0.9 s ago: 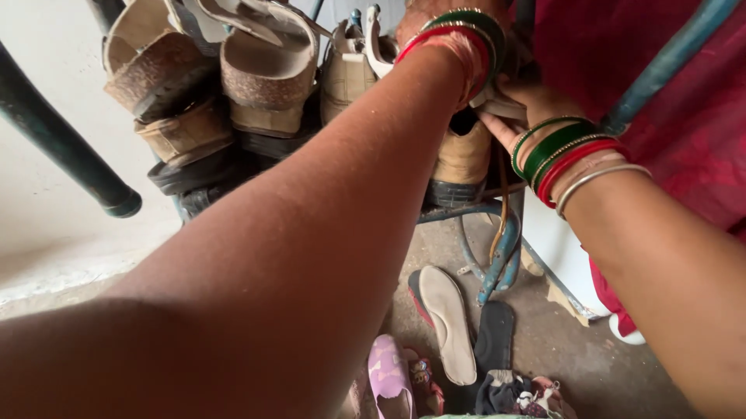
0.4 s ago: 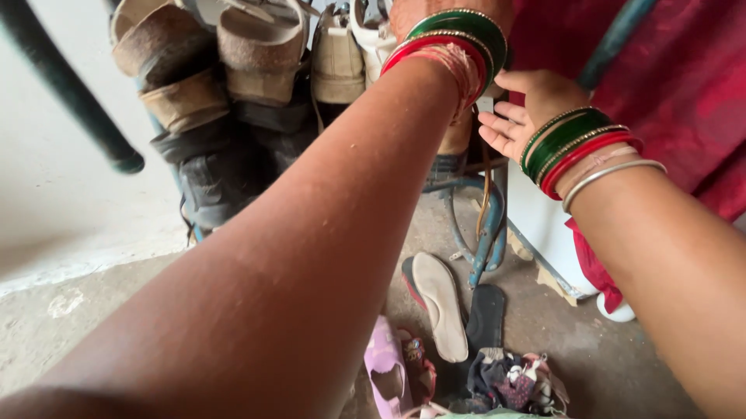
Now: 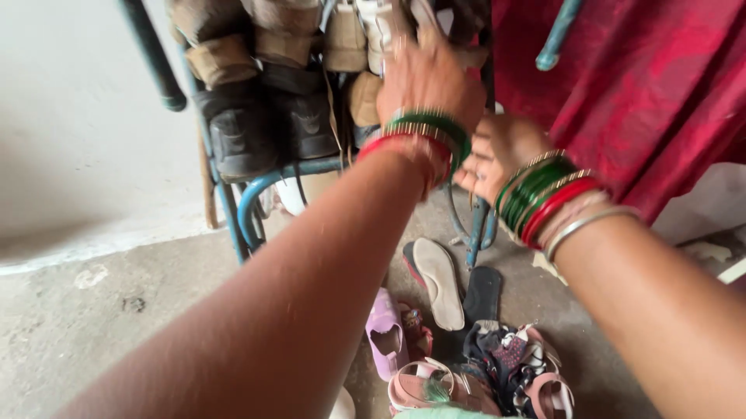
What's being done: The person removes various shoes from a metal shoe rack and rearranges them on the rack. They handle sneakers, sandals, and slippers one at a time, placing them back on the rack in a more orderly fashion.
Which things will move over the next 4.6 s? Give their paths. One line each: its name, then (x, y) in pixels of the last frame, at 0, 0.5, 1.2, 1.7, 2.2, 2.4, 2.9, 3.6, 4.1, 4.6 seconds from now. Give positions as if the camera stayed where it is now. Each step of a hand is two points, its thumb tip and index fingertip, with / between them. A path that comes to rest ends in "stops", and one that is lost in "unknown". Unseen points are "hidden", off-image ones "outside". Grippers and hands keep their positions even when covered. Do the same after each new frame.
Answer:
left hand: (462, 76)/(436, 44) (447, 183)/(409, 161) (384, 241)/(331, 209) (373, 254)/(321, 220) (375, 251)/(327, 220) (355, 244)/(314, 205) (275, 258)/(247, 211) (358, 348)/(316, 270) (323, 315)/(305, 278) (324, 361)/(317, 338)
right hand: (476, 116)/(462, 120) (465, 177)/(450, 174) (386, 255)/(387, 207) (377, 268)/(378, 217) (379, 254)/(368, 216) (355, 241)/(339, 212) (260, 257)/(247, 219) (351, 355)/(363, 266) (390, 308)/(398, 258) (384, 353)/(383, 334)

